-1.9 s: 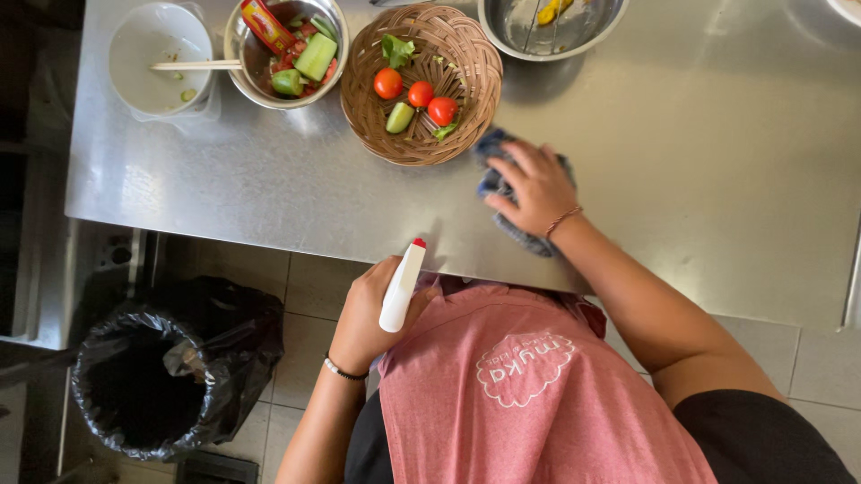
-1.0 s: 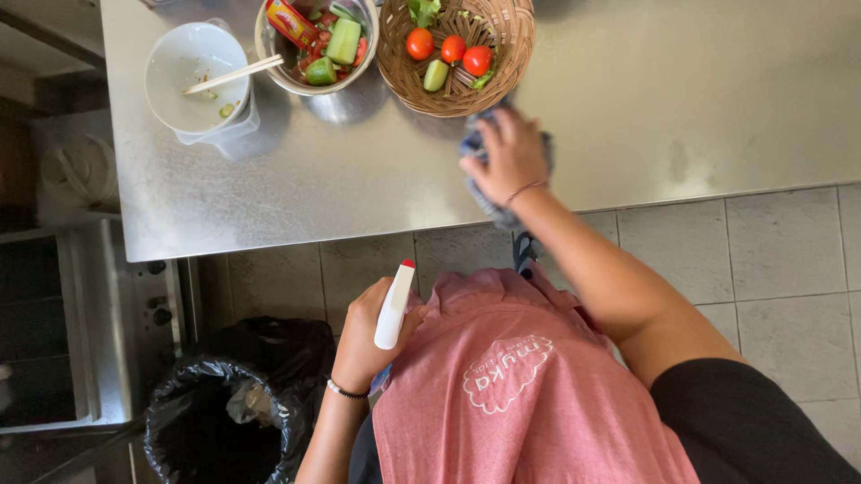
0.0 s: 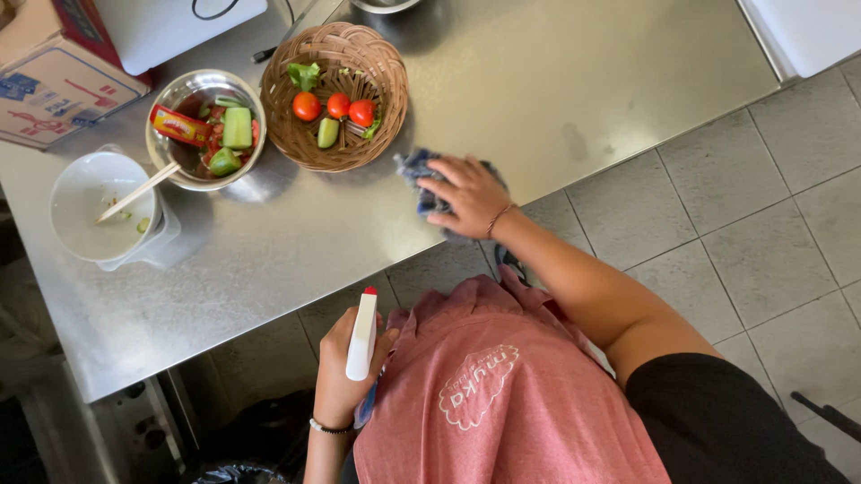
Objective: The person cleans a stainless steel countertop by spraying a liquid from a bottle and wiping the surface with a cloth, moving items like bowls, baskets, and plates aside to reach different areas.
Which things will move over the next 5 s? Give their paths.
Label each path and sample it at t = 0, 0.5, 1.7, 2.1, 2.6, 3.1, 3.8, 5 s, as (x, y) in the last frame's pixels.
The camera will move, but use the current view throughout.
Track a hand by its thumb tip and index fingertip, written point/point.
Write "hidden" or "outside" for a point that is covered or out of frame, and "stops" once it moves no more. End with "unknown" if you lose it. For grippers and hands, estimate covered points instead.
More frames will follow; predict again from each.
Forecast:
white spray bottle with red nozzle: (363, 340) (346, 333) (291, 330) (305, 339) (298, 358) (303, 363) (341, 373) (344, 382)
blue and grey checked cloth: (447, 188) (569, 128) (351, 73) (397, 90) (356, 245) (396, 204) (386, 210) (456, 113)
left hand: (393, 332)/(377, 326) (382, 321)/(365, 306) (322, 307)/(294, 291) (336, 315)/(305, 298) (329, 330)/(302, 316) (330, 340)/(309, 324) (368, 350)/(347, 332) (375, 355)/(350, 343)
right hand: (427, 219)/(420, 182) (531, 131)/(560, 92) (323, 95)/(320, 48) (372, 107)/(366, 75) (360, 279)/(332, 260) (385, 234)/(371, 203) (373, 234)/(359, 207) (441, 144)/(439, 107)

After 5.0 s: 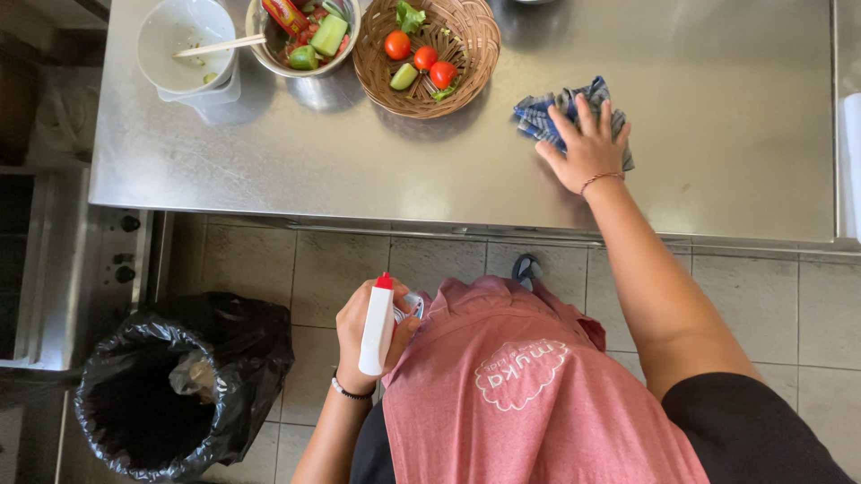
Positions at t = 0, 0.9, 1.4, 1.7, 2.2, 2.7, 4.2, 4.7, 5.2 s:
white spray bottle with red nozzle: (381, 324) (362, 338) (430, 309) (451, 302) (458, 294) (445, 293) (446, 321) (464, 316) (414, 342)
blue and grey checked cloth: (570, 126) (551, 132) (576, 187) (781, 178) (615, 153) (529, 189) (609, 239) stops
round white plate of salad: outside outside outside outside outside outside outside (732, 2) (595, 118)
left hand: (416, 313)/(402, 292) (394, 323)/(378, 302) (458, 303)/(452, 280) (478, 297)/(474, 274) (488, 289)/(482, 261) (480, 283)/(465, 255) (472, 299)/(446, 278) (497, 300)/(470, 273) (452, 325)/(427, 300)
right hand: (542, 149)/(555, 114) (519, 163)/(529, 125) (536, 220)/(541, 176) (725, 168)/(775, 154) (567, 183)/(579, 144) (509, 234)/(498, 186) (737, 41)/(705, 50) (753, 57)/(720, 66) (653, 155)/(629, 157)

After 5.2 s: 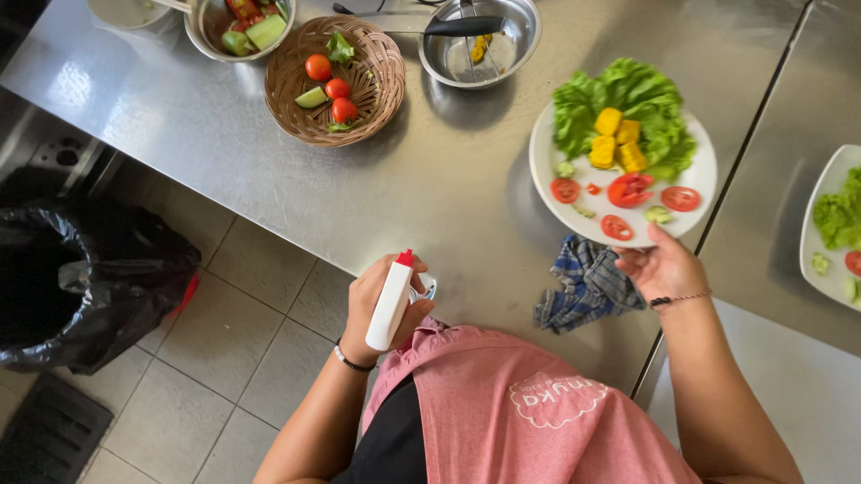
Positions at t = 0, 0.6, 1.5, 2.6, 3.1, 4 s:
white spray bottle with red nozzle: (393, 301) (283, 283) (306, 253) (550, 140) (469, 121) (434, 138)
blue and grey checked cloth: (592, 282) (592, 282) (579, 212) (590, 185) outside outside
round white plate of salad: (623, 164) (453, 152) (331, 102) stops
left hand: (433, 300)/(421, 266) (319, 282)/(309, 252) (343, 260)/(341, 226) (591, 142)/(570, 126) (504, 141)/(506, 103) (436, 141)/(435, 136)
right hand: (656, 227)/(634, 223) (485, 203)/(474, 206) (514, 236)/(533, 203) (563, 227)/(556, 184) (583, 8)/outside outside

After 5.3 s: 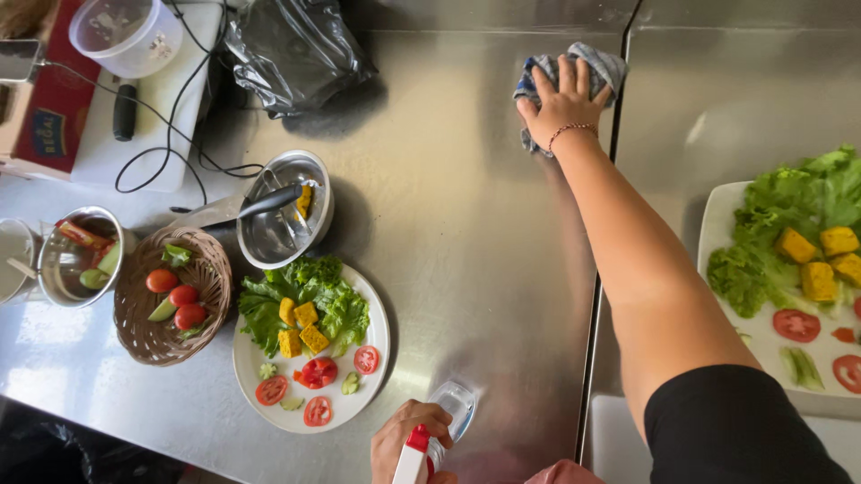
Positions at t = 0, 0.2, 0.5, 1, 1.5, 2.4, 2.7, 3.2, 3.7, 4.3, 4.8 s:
white spray bottle with red nozzle: (425, 441) (422, 460) (433, 478) outside outside outside outside outside outside outside outside
blue and grey checked cloth: (568, 91) (466, 256) (564, 241) (530, 374) (479, 435) (633, 328) (478, 432) (510, 385) (599, 325) (598, 176) (548, 377)
left hand: (460, 471)/(440, 423) outside/(442, 435) outside/(459, 443) outside outside outside outside outside outside outside outside
right hand: (520, 99)/(529, 65) (454, 303)/(437, 265) (536, 271)/(532, 233) (515, 421)/(497, 377) outside/(454, 445) (590, 335)/(598, 301) outside/(456, 453) (491, 429)/(484, 392) (564, 339)/(567, 305) (565, 187)/(567, 159) (552, 419)/(525, 392)

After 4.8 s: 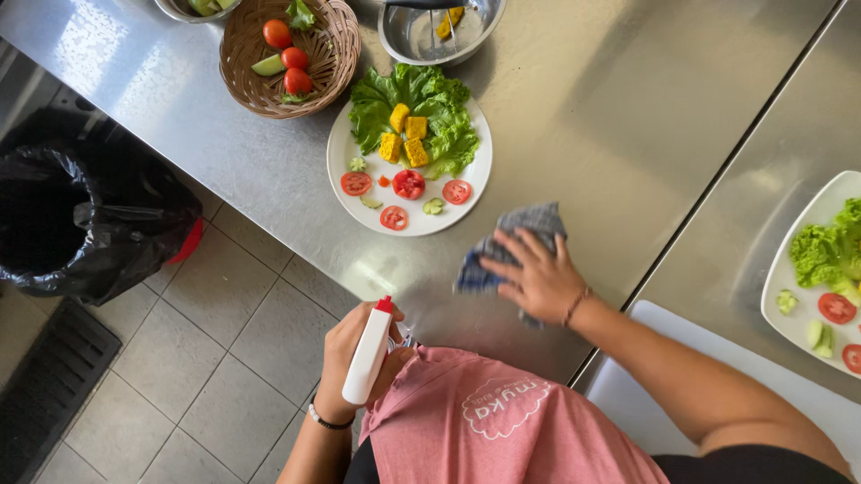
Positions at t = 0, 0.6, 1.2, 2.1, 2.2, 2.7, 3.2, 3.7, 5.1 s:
white spray bottle with red nozzle: (370, 351) (326, 401) (185, 439) (82, 399) (76, 381) (104, 322) (128, 328) (278, 369) (575, 366)
blue and grey checked cloth: (515, 255) (516, 288) (419, 235) (194, 139) (208, 154) (294, 196) (284, 212) (581, 380) (627, 358)
left hand: (416, 346)/(400, 313) (365, 403)/(353, 381) (223, 424)/(207, 407) (122, 373)/(97, 359) (115, 360)/(91, 343) (137, 315)/(123, 293) (161, 331)/(161, 309) (305, 387)/(313, 366) (592, 405)/(609, 380)
right hand: (500, 292)/(486, 261) (482, 314)/(491, 273) (400, 264)/(400, 224) (175, 171)/(167, 128) (197, 190)/(184, 148) (275, 230)/(271, 187) (260, 248)/(253, 208) (536, 374)/(574, 353) (581, 356)/(612, 327)

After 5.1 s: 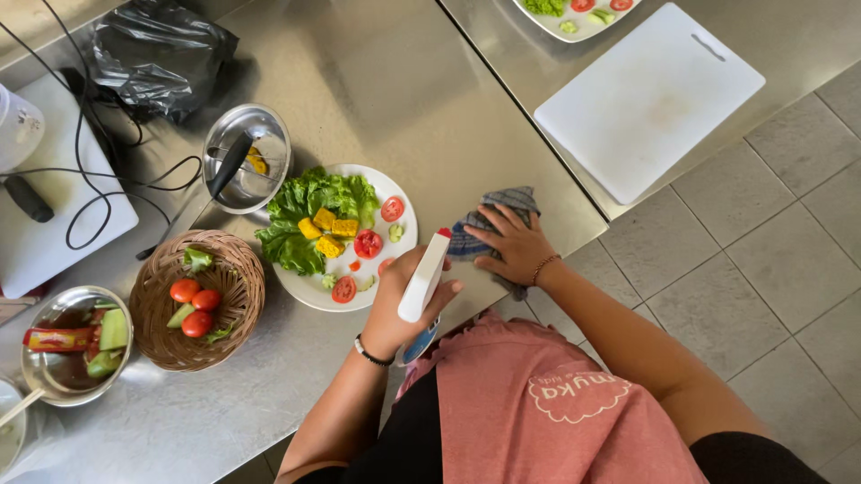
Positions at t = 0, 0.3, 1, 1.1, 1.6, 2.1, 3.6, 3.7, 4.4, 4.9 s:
white spray bottle with red nozzle: (422, 285) (387, 290) (346, 347) (343, 373) (337, 413) (333, 433) (412, 364) (435, 354) (516, 310) (563, 334)
blue and grey checked cloth: (495, 233) (482, 201) (394, 239) (391, 177) (405, 271) (303, 140) (475, 215) (502, 182) (702, 167) (817, 122)
white cutting board with handle slot: (648, 102) (648, 102) (648, 102) (648, 102) (648, 102) (648, 102) (648, 102) (648, 102) (648, 102) (668, 169)
left hand: (460, 290)/(449, 265) (418, 287)/(398, 282) (384, 331)/(358, 325) (381, 347)/(359, 344) (359, 381)/(332, 376) (356, 403)/(331, 395) (436, 350)/(412, 329) (459, 343)/(435, 320) (536, 294)/(509, 277) (576, 311)/(547, 299)
right hand: (475, 267)/(466, 229) (460, 234)/(451, 196) (404, 279)/(372, 258) (385, 213)/(362, 185) (418, 305)/(385, 294) (293, 168)/(274, 150) (468, 248)/(452, 225) (485, 215)/(471, 192) (715, 167)/(705, 157) (708, 116)/(710, 113)

